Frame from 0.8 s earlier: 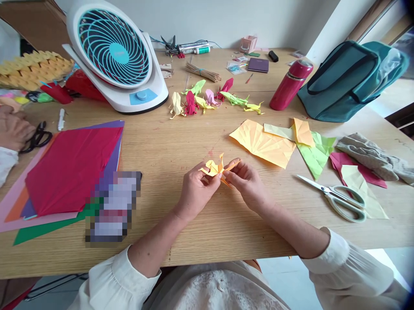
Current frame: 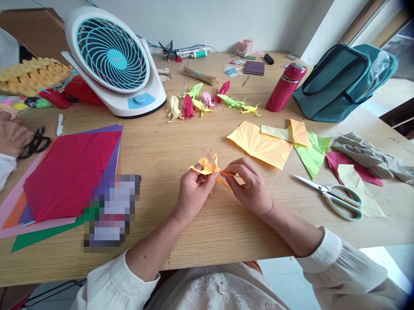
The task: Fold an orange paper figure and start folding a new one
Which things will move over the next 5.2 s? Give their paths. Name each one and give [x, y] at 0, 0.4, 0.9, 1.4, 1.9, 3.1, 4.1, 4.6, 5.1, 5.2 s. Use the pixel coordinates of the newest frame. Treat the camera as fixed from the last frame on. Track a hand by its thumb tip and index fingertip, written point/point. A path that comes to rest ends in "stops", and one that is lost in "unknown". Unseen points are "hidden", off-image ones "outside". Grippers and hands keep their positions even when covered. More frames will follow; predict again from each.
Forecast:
orange origami figure: [210, 168] [212, 169] [214, 172] [211, 167] [210, 167] [211, 169] [215, 168] [217, 170] [219, 169] [221, 168]
left hand: [220, 173]/[217, 174] [225, 177]/[217, 181] [222, 176]/[217, 184] [220, 173]/[217, 179] [220, 172]/[217, 177] [225, 178]/[220, 178] [223, 173]/[217, 176] [222, 174]/[214, 178] [220, 174]/[212, 180] [219, 174]/[215, 177]
right hand: [227, 175]/[225, 175] [231, 177]/[227, 177] [224, 174]/[231, 172] [222, 174]/[226, 166] [221, 175]/[224, 171] [223, 171]/[228, 178] [221, 171]/[220, 178] [218, 178]/[226, 181] [218, 178]/[225, 182] [219, 175]/[228, 182]

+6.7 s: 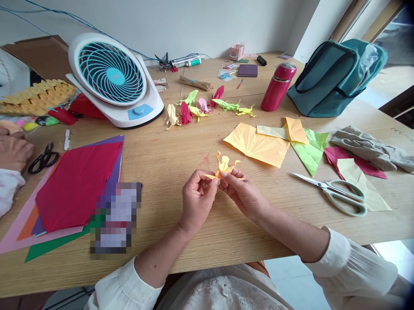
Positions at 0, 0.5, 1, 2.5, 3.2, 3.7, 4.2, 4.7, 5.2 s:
orange origami figure: [224, 167] [224, 166] [223, 166] [221, 164] [209, 170] stops
left hand: [219, 178]/[215, 184] [217, 175]/[210, 183] [220, 172]/[212, 179] [215, 173]/[212, 170] [217, 179]/[215, 175] [216, 177]/[215, 178] [217, 181]/[215, 177] [217, 180]/[214, 179] [218, 179]/[217, 176]
right hand: [221, 173]/[225, 180] [220, 172]/[223, 179] [220, 171]/[224, 178] [219, 174]/[223, 165] [216, 177]/[219, 183] [215, 176]/[219, 185] [214, 179]/[219, 185] stops

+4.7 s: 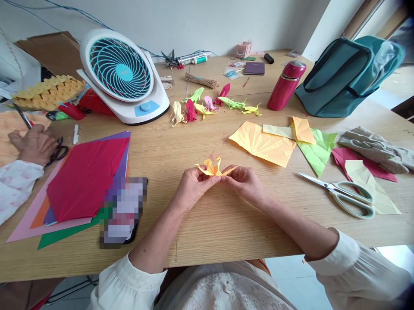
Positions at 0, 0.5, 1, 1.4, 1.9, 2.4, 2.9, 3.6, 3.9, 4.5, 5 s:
orange origami figure: [212, 170] [213, 169] [213, 167] [218, 164] [219, 167] [217, 174] [209, 173] [215, 178] [220, 175] [232, 152] [224, 158]
left hand: [222, 177]/[219, 176] [224, 176]/[222, 173] [225, 177]/[218, 173] [214, 166]/[212, 159] [210, 172]/[222, 166] [217, 178]/[224, 179] [212, 167]/[210, 166] [221, 183]/[217, 156] [215, 172]/[200, 143] [224, 187]/[230, 179] [218, 164]/[221, 161]
right hand: [218, 179]/[221, 181] [220, 176]/[223, 181] [220, 175]/[223, 183] [224, 168]/[229, 178] [224, 171]/[232, 180] [222, 177]/[229, 184] [234, 160]/[236, 173] [219, 182]/[222, 183] [224, 171]/[228, 175] [237, 160]/[241, 165] [231, 164]/[235, 171]

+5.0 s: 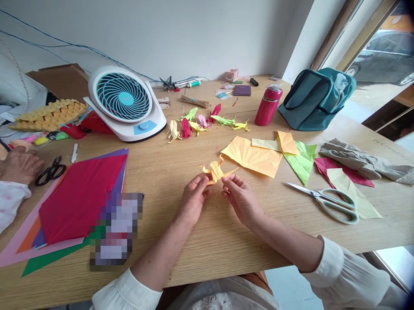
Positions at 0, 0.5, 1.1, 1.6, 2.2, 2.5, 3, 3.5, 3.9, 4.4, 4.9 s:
orange origami figure: [215, 171] [204, 178] [199, 178] [204, 181] stops
left hand: [210, 177]/[213, 174] [215, 184]/[214, 180] [209, 185]/[209, 188] [213, 188]/[210, 193] [214, 187]/[210, 194] [212, 187]/[206, 197] [214, 187]/[207, 194] [213, 188]/[210, 193] [217, 190]/[212, 192] [217, 189]/[212, 194] [215, 186]/[212, 194]
right hand: [222, 177]/[227, 183] [213, 186]/[217, 190] [215, 189]/[213, 183] [213, 188]/[219, 190] [213, 187]/[218, 191] [216, 188]/[220, 193] [221, 190]/[217, 195] [219, 194]/[215, 196] [218, 195]/[214, 200] [219, 196]/[214, 201] [216, 191]/[218, 195]

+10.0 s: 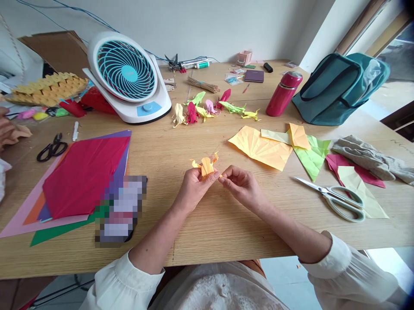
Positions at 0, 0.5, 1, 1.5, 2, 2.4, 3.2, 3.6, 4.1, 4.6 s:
orange origami figure: [207, 167] [207, 166] [206, 166] [219, 171] [221, 164] [227, 163] [229, 169] [231, 167] stops
left hand: [220, 171]/[216, 177] [222, 172]/[216, 176] [221, 173]/[215, 175] [230, 181]/[222, 172] [224, 176]/[222, 179] [222, 176]/[221, 174] [216, 176]/[217, 179] stops
right hand: [217, 180]/[224, 183] [217, 180]/[226, 184] [229, 164]/[227, 174] [221, 173]/[226, 181] [223, 170]/[226, 175] [225, 169]/[230, 174] [217, 178]/[222, 181] [220, 176]/[226, 181] [228, 166]/[223, 174] [220, 175]/[223, 181]

